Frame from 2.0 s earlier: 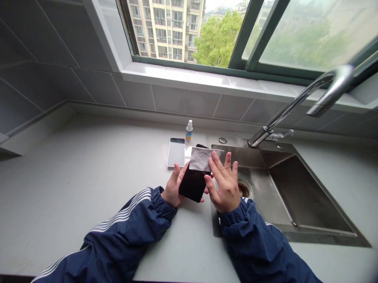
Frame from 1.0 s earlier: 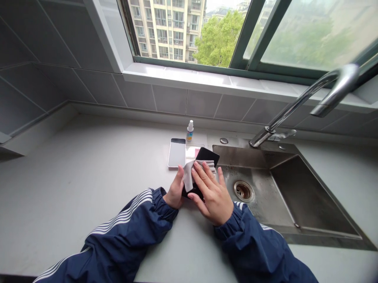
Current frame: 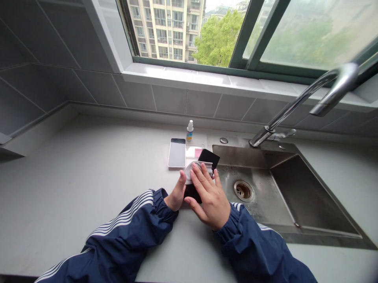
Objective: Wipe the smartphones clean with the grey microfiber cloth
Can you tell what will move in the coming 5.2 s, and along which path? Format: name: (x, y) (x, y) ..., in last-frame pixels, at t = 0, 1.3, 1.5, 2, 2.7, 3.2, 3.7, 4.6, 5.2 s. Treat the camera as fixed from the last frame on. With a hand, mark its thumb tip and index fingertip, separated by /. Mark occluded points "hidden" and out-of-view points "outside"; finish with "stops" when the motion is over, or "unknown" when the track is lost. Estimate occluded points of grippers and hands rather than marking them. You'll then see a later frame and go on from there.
grey microfiber cloth: (197, 171) (189, 185) (192, 178) (208, 156) (226, 163) (205, 207) (205, 208) (208, 198) (207, 197)
black square-cornered smartphone: (201, 175) (191, 166) (195, 169) (203, 179) (201, 175) (189, 162) (190, 163) (198, 161) (197, 162)
left hand: (181, 169)/(203, 164) (172, 157)/(198, 157) (176, 159)/(196, 158) (185, 166)/(208, 168) (179, 163)/(206, 164) (173, 155)/(193, 153) (176, 158)/(192, 154) (184, 160)/(167, 143) (181, 158)/(169, 143)
right hand: (187, 197)/(191, 171) (195, 195)/(187, 188) (198, 189)/(190, 178) (214, 175)/(214, 156) (239, 157)/(227, 161) (199, 179)/(196, 188) (196, 181)/(192, 184) (205, 174)/(199, 173) (204, 174)/(200, 173)

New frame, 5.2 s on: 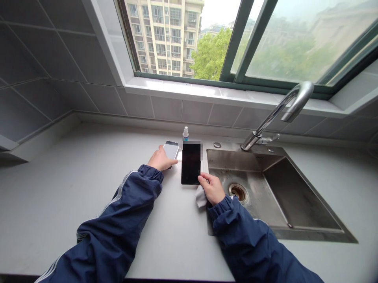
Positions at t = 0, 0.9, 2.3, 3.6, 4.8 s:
grey microfiber cloth: (201, 197) (202, 187) (215, 166) (203, 175) (193, 181)
black square-cornered smartphone: (191, 164) (188, 162) (184, 159) stops
rounded smartphone with pale edges: (169, 153) (162, 158) (192, 176) (189, 177) (187, 174)
left hand: (177, 161)/(166, 147) (153, 150)/(168, 148) (180, 166)/(200, 168) (178, 164)/(197, 168) (192, 178)/(192, 167)
right hand: (197, 175)/(194, 175) (195, 168)/(196, 165) (219, 165)/(225, 162) (204, 173)/(197, 165) (196, 184)/(190, 178)

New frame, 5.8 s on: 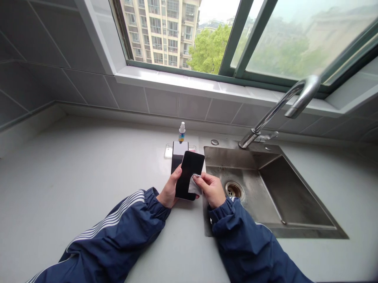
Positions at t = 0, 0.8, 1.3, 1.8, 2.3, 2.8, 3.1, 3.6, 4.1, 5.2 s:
grey microfiber cloth: (196, 185) (199, 182) (197, 164) (192, 182) (194, 179) (197, 174) (194, 173) (193, 174) (182, 191) (195, 176)
rounded smartphone with pale edges: (190, 175) (192, 178) (186, 177) (189, 181) (191, 186) (194, 190) (192, 188) (190, 184) (186, 178) (188, 181)
left hand: (183, 167)/(193, 161) (182, 168)/(195, 166) (175, 165)/(192, 164) (177, 167)/(193, 165) (181, 175)/(196, 170) (183, 176)/(199, 175) (178, 170)/(196, 169) (175, 167)/(196, 166) (169, 164)/(191, 164) (172, 165)/(189, 163)
right hand: (194, 176)/(195, 182) (197, 175)/(200, 170) (196, 180)/(197, 162) (192, 194)/(189, 174) (192, 192)/(190, 171) (199, 190)/(194, 176) (193, 193)/(190, 174) (190, 199)/(187, 178) (182, 220)/(176, 199) (195, 194)/(190, 180)

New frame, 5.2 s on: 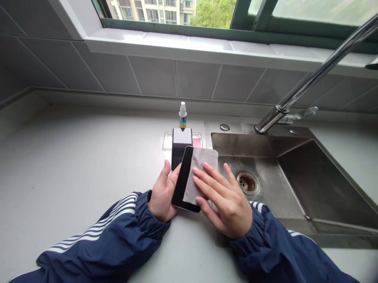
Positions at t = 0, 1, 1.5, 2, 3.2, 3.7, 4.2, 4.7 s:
grey microfiber cloth: (201, 175) (205, 167) (202, 175) (200, 175) (203, 173) (202, 174) (201, 175) (188, 196)
rounded smartphone with pale edges: (191, 179) (195, 188) (198, 192) (197, 192) (197, 189) (197, 193) (197, 192) (192, 181)
left hand: (170, 160)/(193, 155) (178, 166)/(203, 161) (185, 175)/(208, 167) (182, 173)/(208, 166) (173, 167)/(203, 162) (175, 172)/(207, 167) (175, 171)/(206, 168) (163, 161)/(197, 162)
right hand: (201, 198)/(194, 180) (202, 193)/(203, 165) (198, 201)/(203, 168) (195, 204)/(199, 170) (193, 206)/(193, 176) (196, 202)/(199, 171) (195, 202)/(199, 171) (185, 234)/(178, 208)

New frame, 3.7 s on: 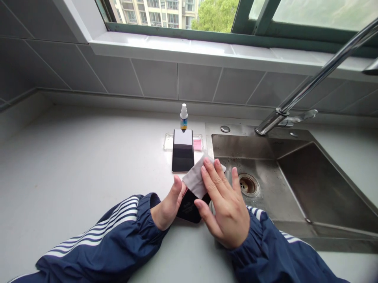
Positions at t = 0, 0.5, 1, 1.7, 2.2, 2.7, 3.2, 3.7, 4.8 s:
grey microfiber cloth: (202, 175) (201, 176) (188, 197) (200, 187) (205, 190) (201, 197) (202, 193) (203, 182) (198, 189)
rounded smartphone with pale edges: (197, 193) (197, 193) (192, 181) (197, 189) (197, 191) (198, 188) (197, 188) (194, 187) (194, 184)
left hand: (176, 173)/(207, 168) (175, 172)/(206, 169) (164, 161)/(197, 163) (170, 167)/(204, 165) (172, 172)/(207, 169) (171, 169)/(204, 168) (171, 166)/(204, 165) (172, 166)/(205, 163) (168, 161)/(201, 160)
right hand: (196, 203)/(199, 172) (195, 203)/(199, 172) (185, 234)/(178, 209) (194, 207)/(195, 175) (196, 202)/(199, 169) (188, 215)/(189, 179) (195, 203)/(197, 171) (199, 202)/(201, 171) (190, 227)/(183, 191)

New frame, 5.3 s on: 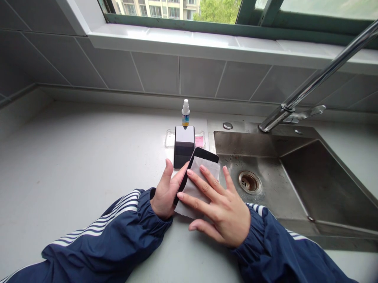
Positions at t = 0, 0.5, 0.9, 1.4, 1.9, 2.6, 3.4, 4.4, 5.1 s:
grey microfiber cloth: (198, 188) (207, 177) (200, 181) (195, 189) (202, 188) (204, 179) (191, 198) (205, 192) (208, 177)
rounded smartphone with pale edges: (196, 181) (197, 187) (197, 184) (189, 176) (191, 176) (198, 190) (198, 181) (191, 179) (192, 181)
left hand: (170, 158)/(202, 158) (174, 164)/(210, 164) (171, 161)/(205, 161) (162, 155)/(192, 152) (164, 156)/(193, 152) (179, 171)/(210, 164) (168, 161)/(203, 160) (165, 156)/(196, 154) (168, 157)/(201, 157)
right hand: (188, 226)/(179, 193) (194, 207)/(189, 177) (186, 229)/(179, 191) (183, 255)/(172, 208) (197, 211)/(191, 182) (198, 201)/(202, 166) (180, 251)/(176, 201) (209, 198)/(199, 183) (220, 184)/(211, 158)

